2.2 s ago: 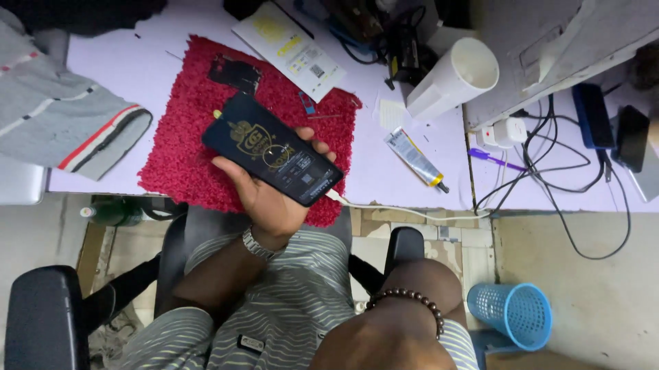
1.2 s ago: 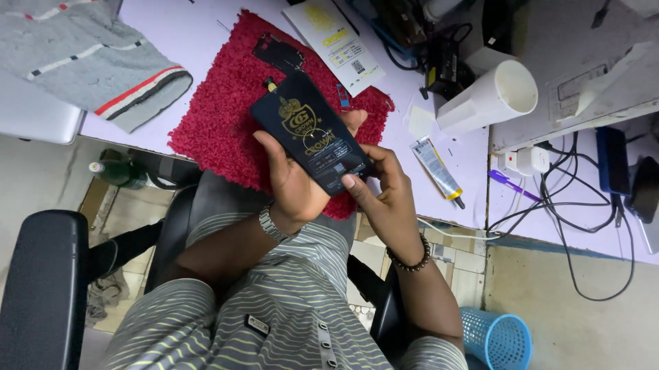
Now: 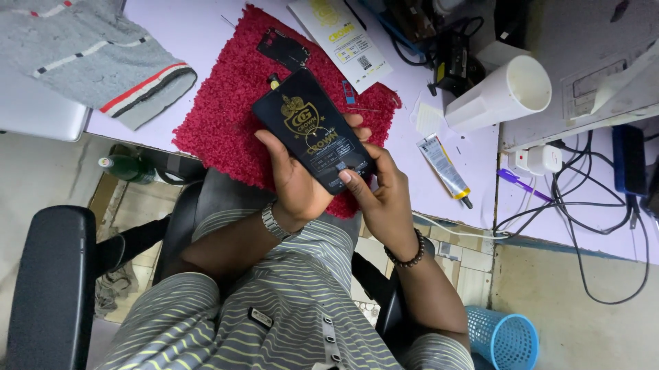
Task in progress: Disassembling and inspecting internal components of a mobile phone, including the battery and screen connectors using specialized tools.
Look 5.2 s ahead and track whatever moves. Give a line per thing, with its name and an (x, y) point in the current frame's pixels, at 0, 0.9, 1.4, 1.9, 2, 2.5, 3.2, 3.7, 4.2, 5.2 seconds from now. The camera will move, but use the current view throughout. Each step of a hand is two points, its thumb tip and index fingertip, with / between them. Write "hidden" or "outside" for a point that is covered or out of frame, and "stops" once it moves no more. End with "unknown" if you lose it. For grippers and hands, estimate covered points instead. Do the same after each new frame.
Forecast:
black smartphone with open back: (313, 132) (322, 143) (327, 127) stops
left hand: (259, 137)/(343, 116) (271, 137)/(326, 106) (273, 133)/(343, 104) (276, 130)/(342, 100) (275, 131)/(341, 100) (279, 128)/(332, 98) (280, 127)/(331, 97) (281, 126)/(330, 95) (277, 127)/(333, 97) (275, 128)/(337, 99)
right hand: (344, 173)/(353, 148) (355, 177)/(368, 163) (359, 167)/(374, 139) (360, 164)/(374, 135) (359, 163)/(374, 135) (361, 162)/(376, 134) (360, 163)/(376, 135) (360, 163)/(376, 134) (359, 163)/(375, 135) (357, 165)/(372, 140)

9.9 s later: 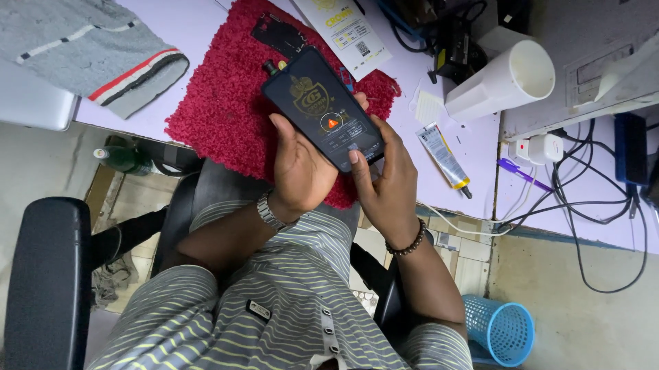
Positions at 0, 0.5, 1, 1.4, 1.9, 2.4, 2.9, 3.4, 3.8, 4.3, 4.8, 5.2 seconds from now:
black smartphone with open back: (322, 109) (324, 113) (322, 119) (322, 121) (323, 138) (285, 166) (283, 154) stops
white charging cable: (465, 231) (466, 233) (465, 235) (466, 233) (475, 234) (468, 214) (455, 199) (460, 206) (460, 203) (465, 211) hidden hidden
left hand: (274, 117)/(328, 80) (272, 116)/(326, 81) (273, 118)/(336, 89) (272, 119)/(337, 90) (292, 125)/(312, 89) (273, 192)/(270, 170) (264, 157)/(270, 162) (269, 179)/(264, 161) (269, 165)/(264, 164) (265, 164)/(262, 163) (257, 167)/(245, 163) (255, 159)/(247, 165)
right hand: (354, 152)/(375, 118) (356, 156)/(374, 127) (357, 162)/(372, 144) (357, 161)/(372, 145) (373, 166)/(374, 160) (317, 172)/(312, 177) (328, 194)/(342, 149) (337, 172)/(341, 159) (336, 169)/(336, 162) (398, 121)/(399, 117) (276, 60)/(283, 21) (286, 61)/(262, 23)

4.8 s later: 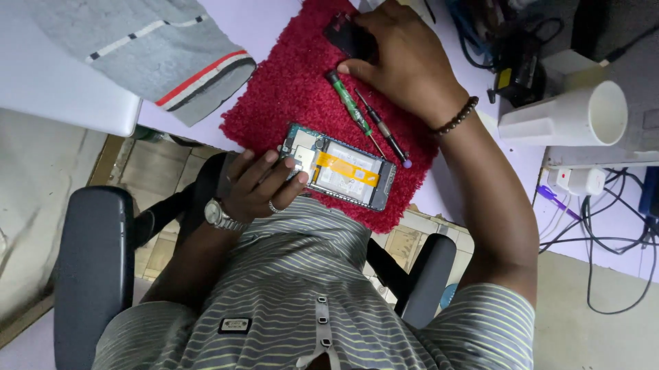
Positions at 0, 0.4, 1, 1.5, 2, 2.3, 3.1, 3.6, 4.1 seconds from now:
black smartphone with open back: (338, 168) (339, 168) (332, 180) (332, 184) (330, 181) (326, 170) (332, 162) (324, 164) (323, 168)
black plastic motherboard cover: (349, 37) (354, 47) (297, 167) (297, 164) (297, 161) (299, 156) (301, 145) (296, 151) (299, 154)
left hand: (306, 177)/(301, 176) (307, 170)/(302, 178) (301, 190)/(287, 180) (295, 182)/(286, 177) (294, 180)/(287, 177) (290, 174)/(288, 178) (284, 193)/(258, 162) (273, 202)/(253, 177) (290, 207)/(273, 187)
right hand: (342, 67)/(356, 25) (360, 77)/(344, 34) (318, 155)/(285, 158) (299, 179)/(286, 147) (302, 168)/(287, 137) (305, 202)/(301, 114) (317, 198)/(329, 118) (309, 196)/(324, 118) (308, 201)/(325, 119)

